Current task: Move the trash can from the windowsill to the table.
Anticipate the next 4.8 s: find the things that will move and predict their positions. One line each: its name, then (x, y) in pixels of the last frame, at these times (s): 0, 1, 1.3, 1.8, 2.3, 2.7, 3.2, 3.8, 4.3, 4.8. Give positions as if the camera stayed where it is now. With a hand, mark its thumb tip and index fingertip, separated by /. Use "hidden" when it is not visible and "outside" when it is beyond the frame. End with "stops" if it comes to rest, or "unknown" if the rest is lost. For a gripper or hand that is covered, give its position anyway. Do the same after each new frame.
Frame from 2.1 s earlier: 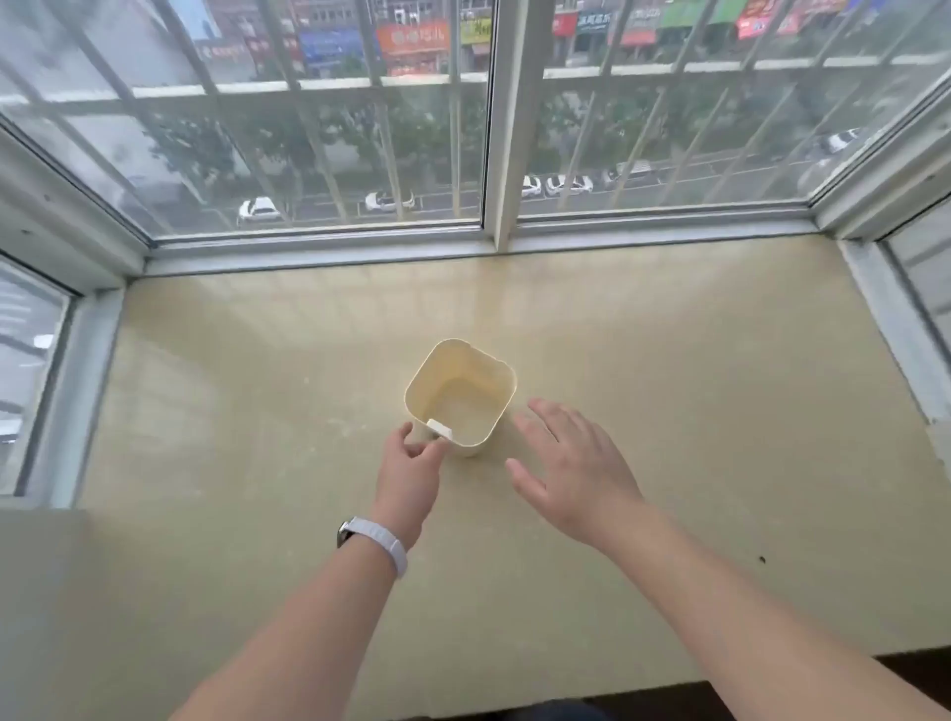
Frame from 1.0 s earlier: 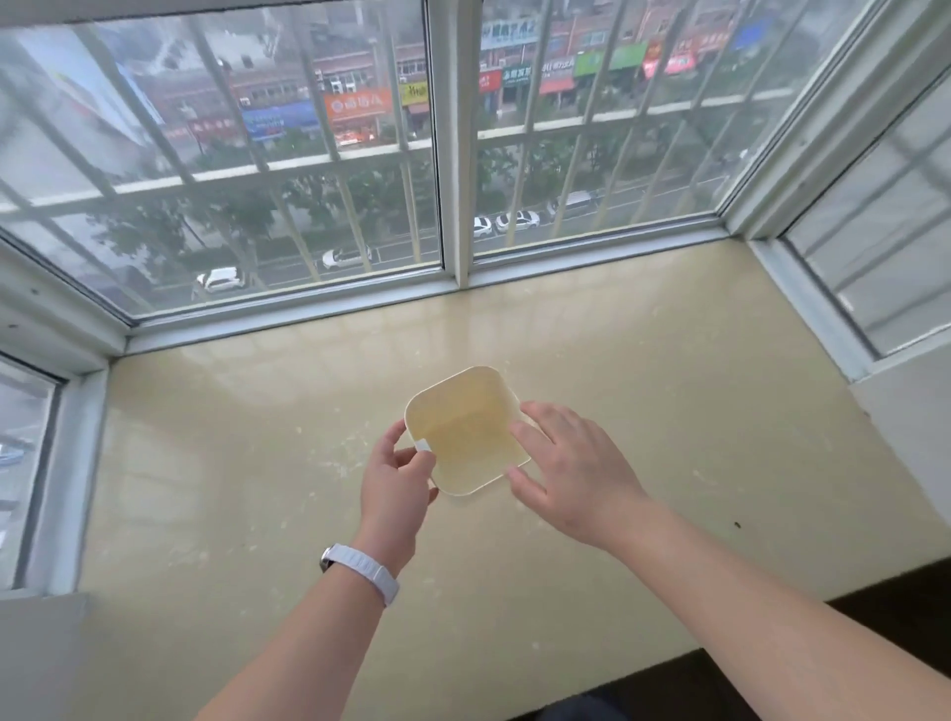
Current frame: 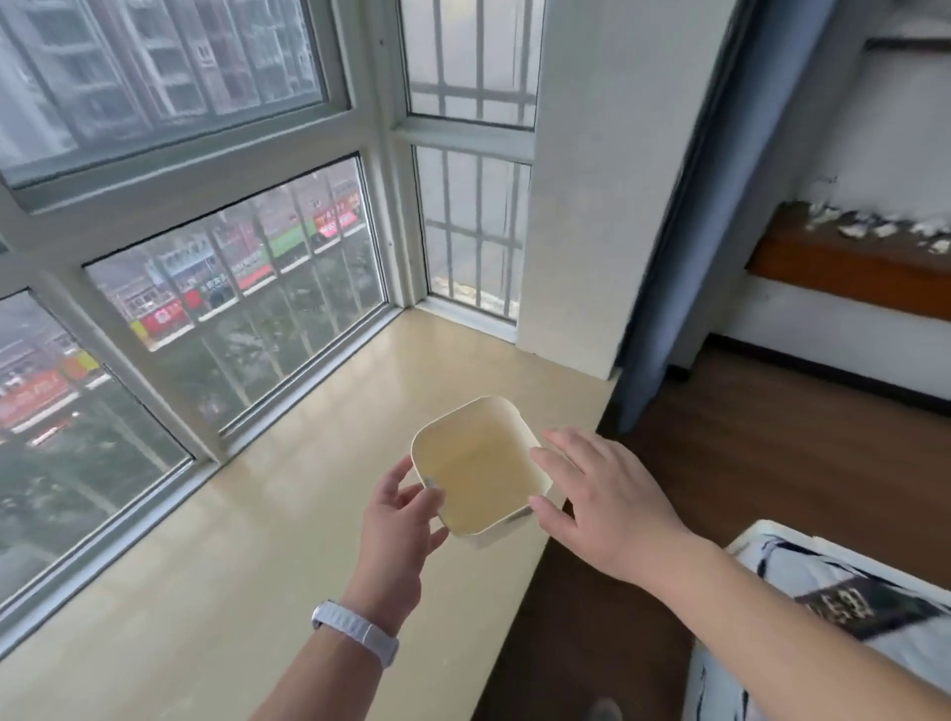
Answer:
cream plastic trash can: (478, 468) (799, 357) (815, 321) (829, 267) (919, 244) outside outside outside outside outside
left hand: (440, 496)/(420, 458) (754, 354)/(745, 327) (773, 315)/(768, 295) (792, 263)/(790, 245) (890, 237)/(905, 211) outside outside outside outside outside
right hand: (537, 496)/(544, 457) (870, 377)/(868, 365) (874, 327)/(880, 318) (878, 262)/(889, 257) outside outside outside outside outside outside

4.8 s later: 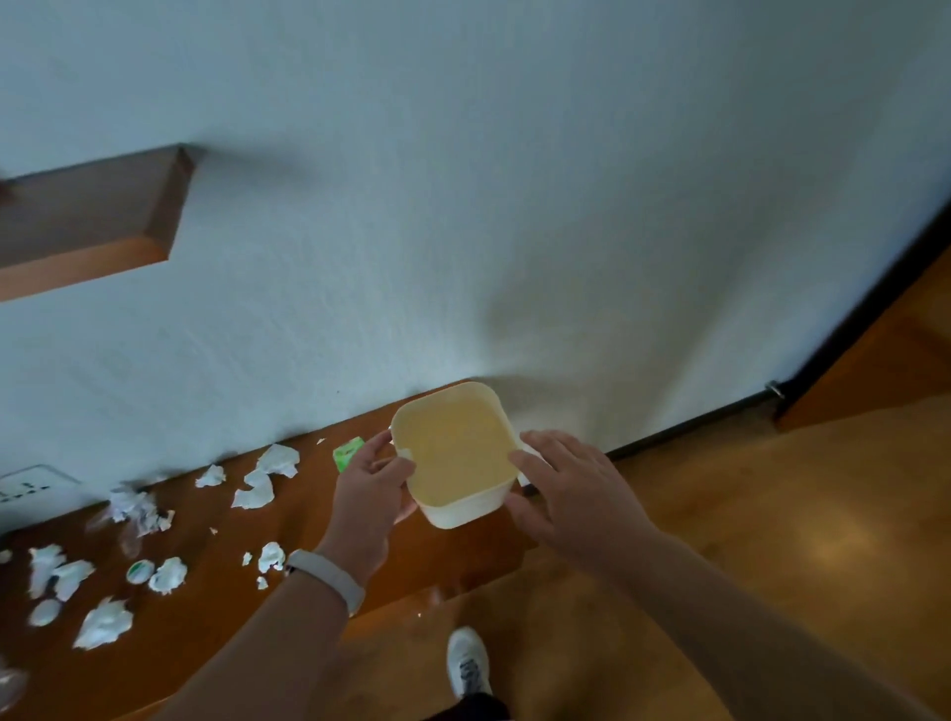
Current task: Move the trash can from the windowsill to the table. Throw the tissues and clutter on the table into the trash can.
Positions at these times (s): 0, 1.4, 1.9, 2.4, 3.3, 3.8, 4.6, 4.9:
cream plastic trash can: (456, 453) (445, 392) stops
crumpled white tissue: (358, 526) (358, 526) (358, 526) (358, 526) (372, 523) (451, 391) (447, 408) (447, 408)
crumpled white tissue: (272, 557) (272, 557) (272, 557) (272, 557) (293, 529) (385, 408) hidden hidden
left hand: (413, 465)/(398, 431) (376, 396)/(365, 386) (318, 497)/(301, 477) (280, 586)/(277, 547) (293, 538)/(292, 524) (387, 416)/(386, 397) (357, 453)/(346, 427) (344, 505)/(340, 483)
right hand: (507, 492)/(513, 458) (444, 396)/(441, 383) (375, 475)/(366, 457) (340, 545)/(339, 523) (353, 521)/(353, 511) (429, 385)/(435, 376) (385, 434)/(381, 418) (392, 482)/(388, 470)

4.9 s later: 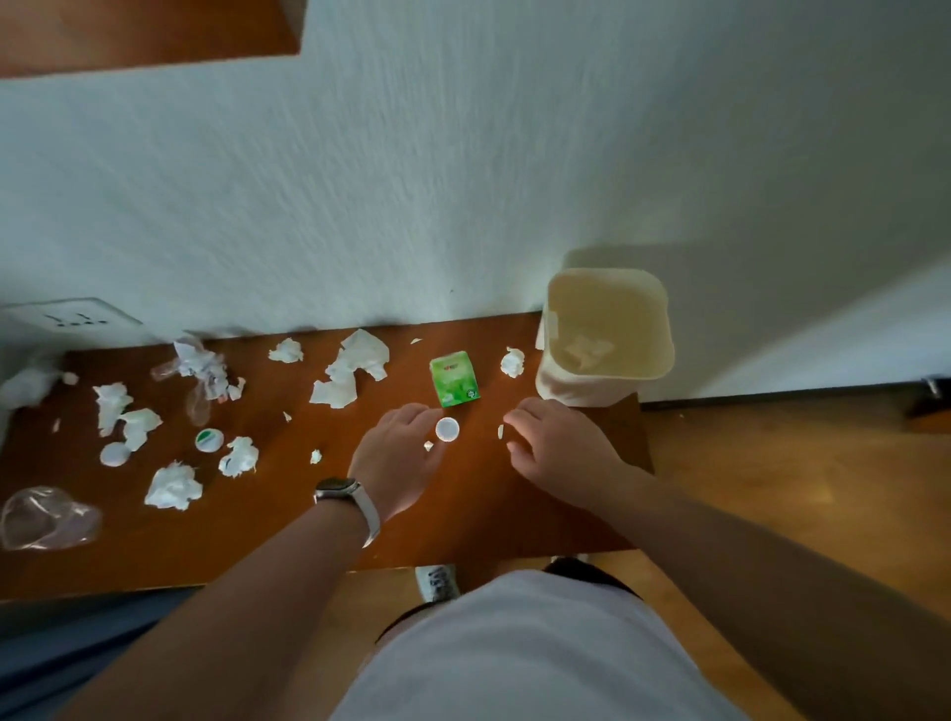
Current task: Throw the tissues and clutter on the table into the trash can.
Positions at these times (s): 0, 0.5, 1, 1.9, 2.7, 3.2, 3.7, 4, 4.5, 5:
green tissue packet: (455, 378) (455, 378) (455, 378) (455, 378) (451, 390) (448, 370) (578, 326) (591, 357) stops
white bottle cap: (447, 430) (445, 430) (471, 394) hidden hidden hidden hidden hidden hidden hidden
small white tissue wad: (513, 361) (513, 361) (513, 361) (513, 361) (498, 375) (487, 385) (621, 345) hidden hidden hidden
left hand: (443, 444)/(440, 413) (440, 443)/(444, 423) (470, 414)/(464, 403) (506, 355)/(495, 323) (444, 417)/(441, 379) (437, 403)/(428, 359) (578, 356)/(574, 301) (572, 361)/(562, 308) (430, 435)/(410, 393) (327, 486)/(319, 450)
right hand: (512, 444)/(506, 421) (499, 432)/(500, 433) (514, 425)/(513, 428) (548, 390)/(544, 364) (492, 388)/(490, 370) (481, 385)/(484, 377) (620, 346)/(623, 330) (620, 352)/(615, 330) (481, 439)/(469, 406) (432, 479)/(423, 451)

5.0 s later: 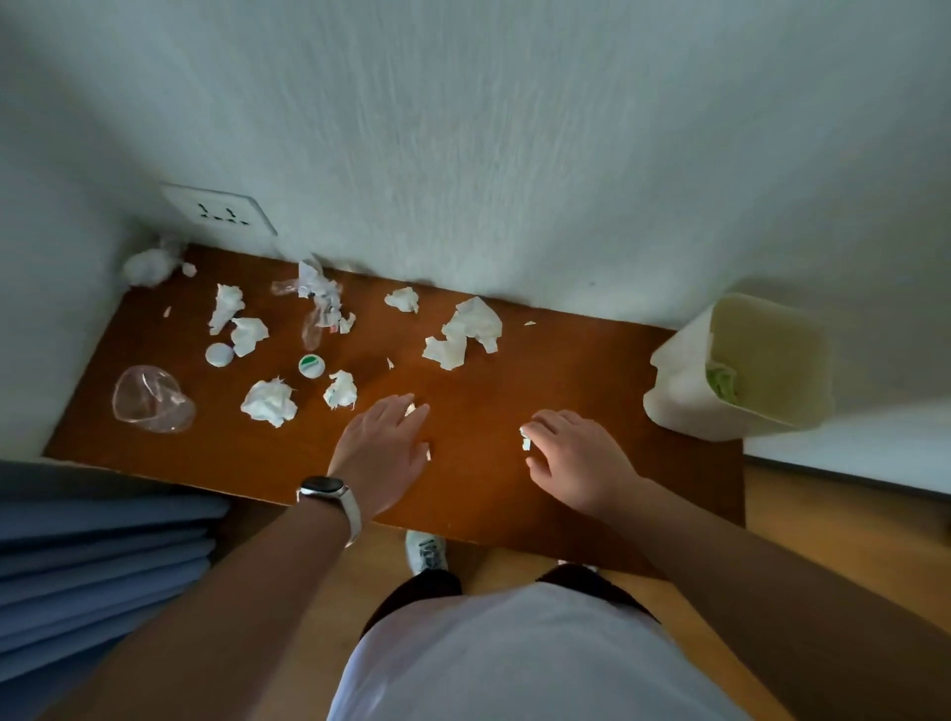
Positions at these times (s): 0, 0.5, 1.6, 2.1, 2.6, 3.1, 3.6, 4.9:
twisted white paper scrap: (526, 440) (523, 450) (826, 391) hidden hidden hidden hidden hidden
crumpled white tissue: (446, 349) (446, 349) (446, 349) (446, 349) (446, 349) (446, 349) (454, 360) (795, 365)
left hand: (426, 443)/(423, 406) (403, 436)/(412, 425) (747, 363)/(753, 360) (659, 379)/(665, 336) (451, 446)/(437, 407) (423, 458)/(425, 429) (424, 444)/(427, 429) (764, 367)/(764, 347)
right hand: (529, 465)/(524, 434) (525, 454)/(520, 447) (815, 380)/(814, 388) (716, 369)/(712, 335) (500, 403)/(489, 364) (446, 387)/(435, 355) (459, 387)/(445, 368) (810, 382)/(804, 343)

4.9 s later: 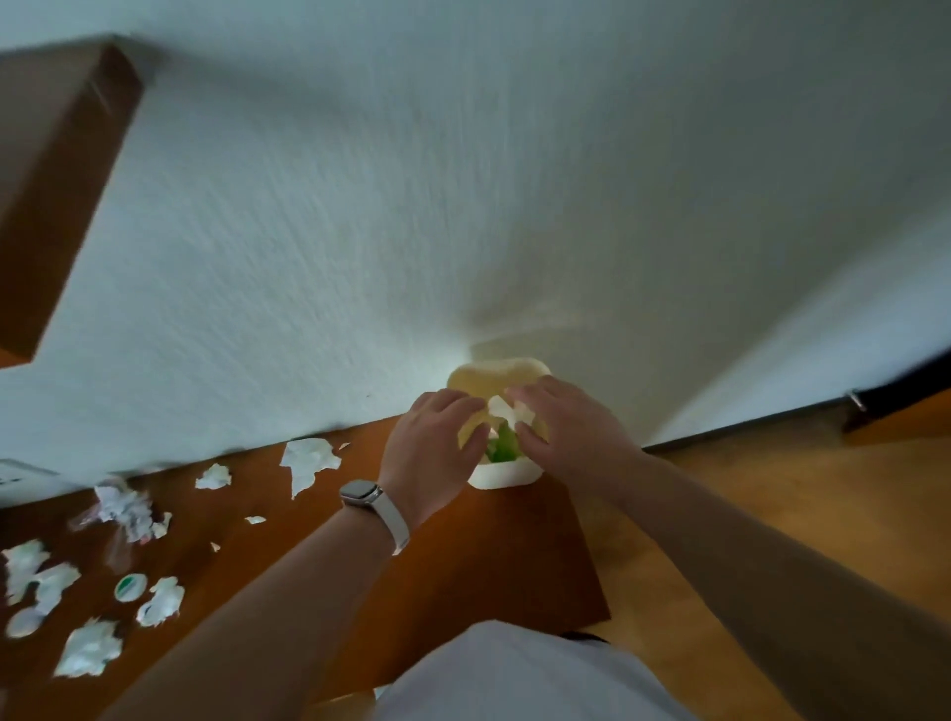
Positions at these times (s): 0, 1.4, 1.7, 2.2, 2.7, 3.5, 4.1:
crumpled white tissue: (161, 602) (161, 602) (170, 597) (187, 588) (367, 473) hidden hidden
thin white paper sliver: (256, 519) (256, 519) (254, 520) (253, 529) (410, 434) hidden hidden
left hand: (481, 427)/(481, 407) (167, 621)/(166, 582) (175, 625)/(180, 592) (185, 600)/(188, 576) (369, 477)/(375, 455) (417, 458)/(408, 422) (323, 491)/(324, 457)
right hand: (516, 424)/(506, 392) (240, 540)/(242, 513) (253, 525)/(257, 516) (259, 537)/(256, 537) (415, 443)/(418, 446) (447, 450)/(448, 440) (345, 465)/(345, 446)

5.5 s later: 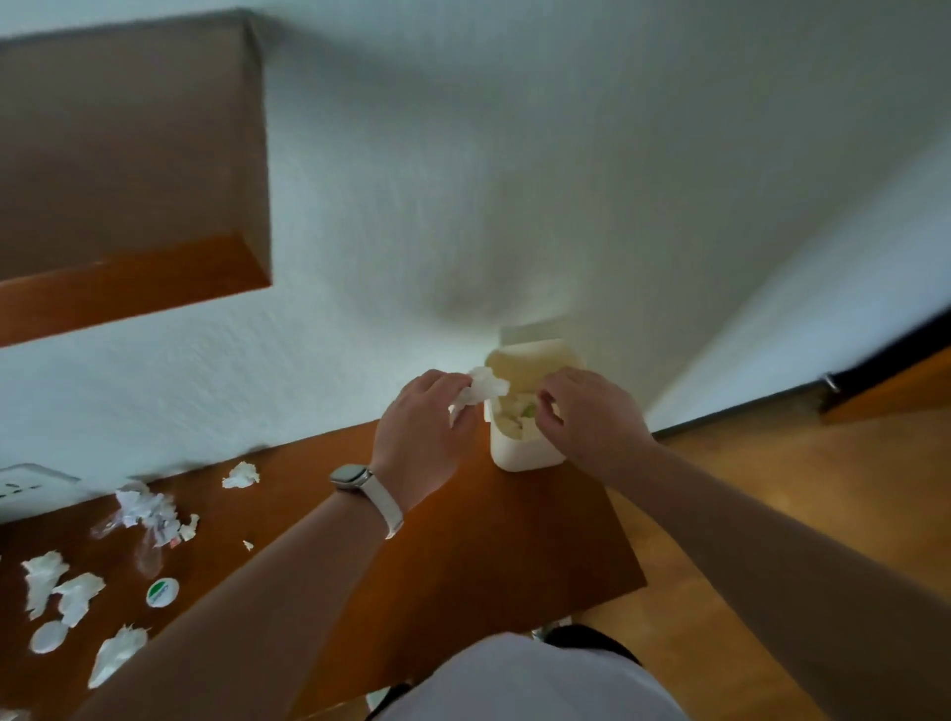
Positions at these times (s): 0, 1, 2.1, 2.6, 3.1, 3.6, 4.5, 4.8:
large white tissue piece: (478, 389) (542, 401) hidden hidden hidden hidden hidden hidden
large crumpled tissue ball: (117, 654) (117, 654) (147, 654) (166, 650) (261, 514) (494, 387) (522, 410) (522, 410)
tiny white paper sliver: (541, 398) hidden (344, 505) stops
left hand: (471, 402)/(468, 381) (396, 496)/(372, 457) (141, 675)/(125, 637) (142, 673)/(137, 647) (240, 531)/(236, 509) (487, 389)/(487, 372) (334, 477)/(327, 439) (244, 504)/(245, 462)
right hand: (540, 399)/(547, 408) (424, 481)/(406, 444) (236, 560)/(245, 534) (248, 563)/(248, 565) (313, 503)/(307, 501) (541, 381)/(543, 387) (402, 477)/(398, 443) (332, 527)/(334, 495)

